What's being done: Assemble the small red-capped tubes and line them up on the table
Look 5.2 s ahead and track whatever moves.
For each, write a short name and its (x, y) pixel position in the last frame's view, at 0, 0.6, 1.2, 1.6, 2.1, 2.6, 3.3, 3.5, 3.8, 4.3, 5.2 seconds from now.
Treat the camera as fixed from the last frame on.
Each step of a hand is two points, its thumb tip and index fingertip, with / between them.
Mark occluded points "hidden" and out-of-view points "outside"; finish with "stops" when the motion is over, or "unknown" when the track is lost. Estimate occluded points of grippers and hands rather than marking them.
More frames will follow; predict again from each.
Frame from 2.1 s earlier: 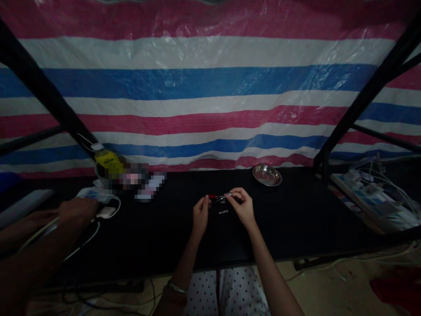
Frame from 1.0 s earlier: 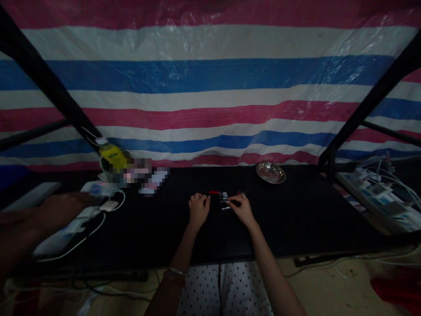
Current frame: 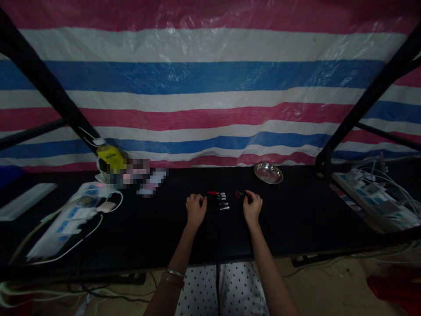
small black cap: hidden hidden hidden (251, 194) (245, 196) (238, 198) (237, 197) (234, 198) (237, 198) (231, 196) (227, 197)
left hand: (205, 198)/(204, 202) (212, 199)/(212, 198) (242, 210)/(245, 200) (243, 209)/(249, 204) (240, 209)/(249, 201) (237, 203)/(240, 200) (236, 202)/(239, 199) (236, 202)/(236, 200) (217, 198)/(209, 192) (212, 201)/(209, 191) (216, 201)/(219, 194)
right hand: (247, 196)/(245, 190) (245, 200)/(242, 189) (245, 197)/(242, 196) (252, 194)/(251, 190) (248, 193)/(250, 193) (241, 194)/(241, 193) (238, 196)/(236, 192) (237, 197)/(234, 191) (239, 194)/(239, 190) (232, 195)/(232, 189) (232, 203)/(229, 195)

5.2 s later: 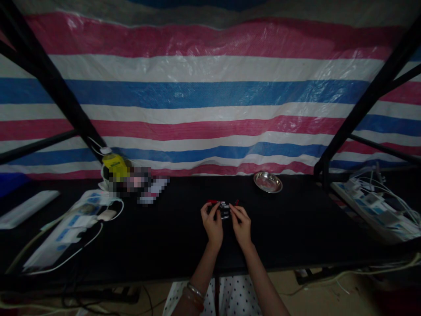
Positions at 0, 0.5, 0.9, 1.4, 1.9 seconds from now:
left hand: (216, 210)/(219, 203) (219, 210)/(222, 204) (225, 212)/(228, 205) (219, 209)/(221, 202) (212, 209)/(217, 208)
right hand: (232, 212)/(229, 204) (235, 210)/(231, 205) (238, 199)/(231, 197) (224, 201)/(222, 195) (232, 206)/(236, 206)

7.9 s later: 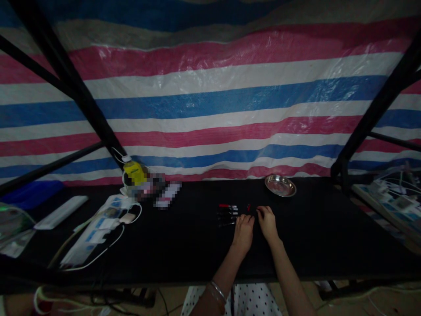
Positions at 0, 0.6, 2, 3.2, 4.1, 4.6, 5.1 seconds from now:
small black cap: (257, 210) (252, 210) (242, 206) (242, 204) hidden hidden hidden
left hand: (249, 225)/(256, 218) (250, 219)/(255, 214) (224, 210)/(218, 202) (231, 211)/(233, 204) (223, 209)/(225, 206) (219, 207)/(223, 210) (217, 207)/(218, 211)
right hand: (259, 209)/(255, 208) (254, 211)/(254, 209) (242, 204)/(242, 203) (245, 205)/(244, 201) (245, 205)/(245, 207) (243, 205)/(243, 207) (239, 208)/(240, 210)

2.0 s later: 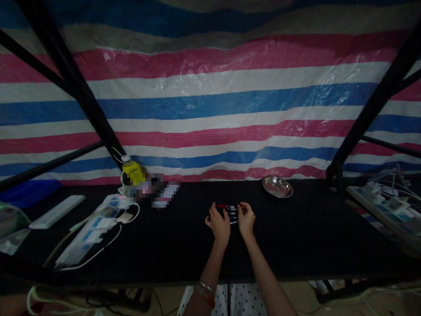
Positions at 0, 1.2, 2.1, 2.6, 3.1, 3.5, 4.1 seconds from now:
left hand: (222, 210)/(216, 202) (229, 211)/(231, 205) (221, 209)/(222, 206) (217, 207)/(221, 210) (215, 208)/(216, 211) (213, 207)/(214, 210) (211, 207)/(211, 209)
right hand: (239, 205)/(239, 203) (243, 205)/(242, 201) (242, 205)/(243, 208) (241, 205)/(241, 208) (237, 208)/(237, 210) (237, 209)/(238, 211) (249, 207)/(248, 205)

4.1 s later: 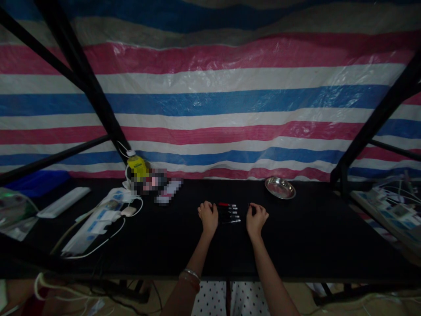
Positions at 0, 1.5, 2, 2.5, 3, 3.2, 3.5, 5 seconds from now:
small red cap: hidden (247, 212) (254, 210) (262, 212) (258, 212) (253, 210) (249, 210) (246, 212)
left hand: (213, 205)/(213, 207) (225, 208)/(227, 205) (234, 214)/(237, 211) (253, 221)/(256, 217) (249, 222)/(256, 214) (248, 219)/(254, 213) (249, 218)/(253, 216) (226, 210)/(223, 203)
right hand: (251, 207)/(250, 204) (247, 212)/(245, 210) (255, 209)/(254, 207) (265, 210)/(266, 208) (261, 209)/(262, 208) (255, 209)/(256, 207) (252, 209)/(253, 208) (249, 207)/(251, 206)

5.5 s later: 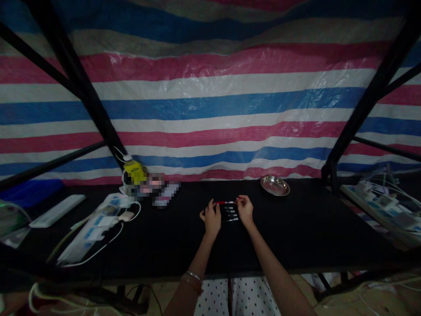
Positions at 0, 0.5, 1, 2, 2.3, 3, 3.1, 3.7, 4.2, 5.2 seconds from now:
red pen-like tube: (224, 203) (224, 197) (225, 193) (224, 195) (225, 195) (225, 199) (225, 199) (224, 202) (223, 202) hidden
small red cap: (237, 201) (235, 193) (235, 191) (232, 192) (234, 192) hidden hidden hidden hidden hidden
left hand: (217, 205)/(215, 200) (222, 199)/(223, 196) (224, 197)/(223, 195) (226, 198)/(226, 196) (225, 200)/(225, 198) (216, 198)/(220, 198) (216, 198)/(220, 198) (220, 201)/(221, 200) (221, 202)/(221, 201) (215, 194)/(216, 194)
right hand: (237, 198)/(238, 197) (236, 189)/(238, 189) (235, 190)/(237, 189) (233, 192)/(234, 189) (235, 192)/(235, 190) (234, 194)/(234, 196) (233, 195)/(233, 197) (233, 200)/(232, 199) (228, 200)/(229, 197) (215, 206)/(218, 198)

